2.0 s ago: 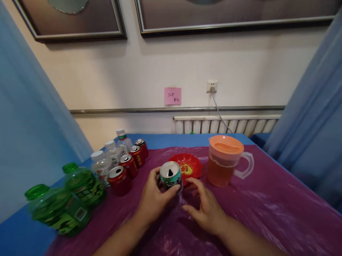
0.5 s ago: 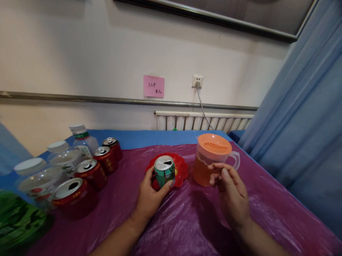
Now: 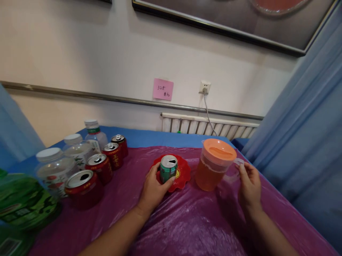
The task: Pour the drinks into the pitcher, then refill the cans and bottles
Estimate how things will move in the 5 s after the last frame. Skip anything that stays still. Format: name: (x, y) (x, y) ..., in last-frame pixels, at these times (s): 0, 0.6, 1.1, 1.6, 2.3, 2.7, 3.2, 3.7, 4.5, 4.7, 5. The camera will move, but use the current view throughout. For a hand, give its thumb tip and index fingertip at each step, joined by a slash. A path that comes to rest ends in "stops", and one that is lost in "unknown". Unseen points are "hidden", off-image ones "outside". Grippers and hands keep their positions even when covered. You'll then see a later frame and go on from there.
clear pitcher with orange lid: (215, 165) (215, 166) (218, 165) (213, 175) (206, 180) (204, 181) (205, 182) (204, 183) stops
left hand: (173, 176)/(164, 162) (171, 177)/(165, 161) (173, 177)/(165, 162) (174, 181)/(168, 163) (174, 184)/(170, 165) stops
right hand: (241, 166)/(241, 164) (236, 161)/(237, 172) (241, 153)/(243, 164) (231, 153)/(238, 165) (214, 157)/(225, 167) (211, 157)/(224, 168) (210, 157)/(223, 167) stops

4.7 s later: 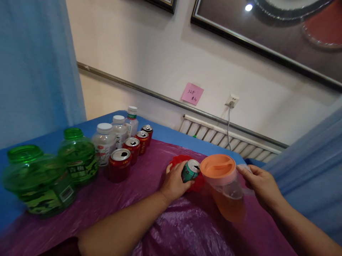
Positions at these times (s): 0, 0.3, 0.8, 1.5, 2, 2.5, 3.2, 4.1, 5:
clear pitcher with orange lid: (224, 186) (224, 186) (224, 185) (223, 185) (223, 185) (223, 184) (220, 180) stops
right hand: (237, 166)/(246, 179) (237, 166)/(247, 179) (236, 164)/(248, 179) (235, 164)/(246, 178) (235, 164)/(247, 178) (235, 164)/(245, 177) (231, 158)/(242, 172) stops

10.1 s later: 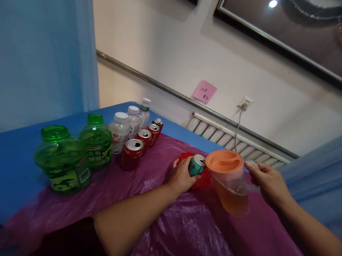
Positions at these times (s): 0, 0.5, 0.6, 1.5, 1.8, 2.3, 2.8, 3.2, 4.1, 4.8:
green soda can: (197, 166) (197, 166) (197, 165) (197, 166) (197, 166) (197, 166) (196, 165) (193, 161) (194, 157) (196, 161)
clear pitcher with orange lid: (229, 181) (229, 181) (229, 182) (230, 183) (230, 183) (229, 182) (228, 180) (235, 182) (244, 187) (244, 188)
left hand: (200, 177)/(197, 158) (200, 176)/(197, 159) (200, 177)/(197, 158) (200, 177)/(197, 159) (200, 177)/(197, 158) (200, 177)/(197, 159) (200, 175)/(196, 157) (196, 169)/(193, 154) (198, 166)/(191, 150) (199, 169)/(194, 151)
right hand: (244, 163)/(253, 176) (244, 163)/(252, 175) (244, 163)/(252, 175) (245, 163)/(253, 177) (245, 164)/(253, 177) (244, 164)/(252, 176) (248, 166)/(254, 179) (266, 176)/(265, 190) (277, 192)/(270, 202) (279, 197)/(269, 204)

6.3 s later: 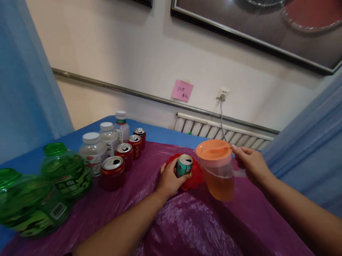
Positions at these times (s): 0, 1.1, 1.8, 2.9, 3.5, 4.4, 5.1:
clear pitcher with orange lid: (217, 170) (215, 174) (215, 176) (216, 176) (213, 175) (234, 180) (235, 177)
right hand: (231, 146)/(239, 159) (222, 151)/(236, 162) (221, 151)/(237, 163) (222, 152)/(237, 164) (224, 154)/(237, 166) (263, 170)/(260, 185) (273, 182)/(274, 180)

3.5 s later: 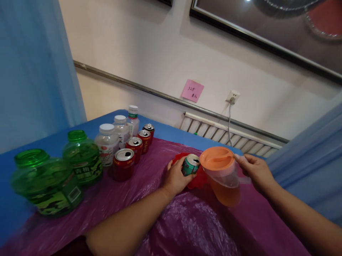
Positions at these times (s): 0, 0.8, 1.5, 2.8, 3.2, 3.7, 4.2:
green soda can: (191, 165) (189, 164) (189, 164) (188, 165) (192, 166) (206, 184) (236, 207)
clear pitcher with orange lid: (222, 176) (241, 183) (242, 179) stops
left hand: (194, 176)/(190, 157) (191, 172)/(189, 156) (190, 172)/(188, 156) (191, 172)/(188, 156) (196, 175)/(191, 157) (208, 197)/(204, 173) (207, 204)/(209, 177)
right hand: (234, 155)/(246, 169) (273, 176)/(268, 190) (283, 189)/(283, 187) (219, 223)/(214, 227) (222, 224)/(217, 223) (208, 197)/(222, 174) (236, 218)/(248, 196)

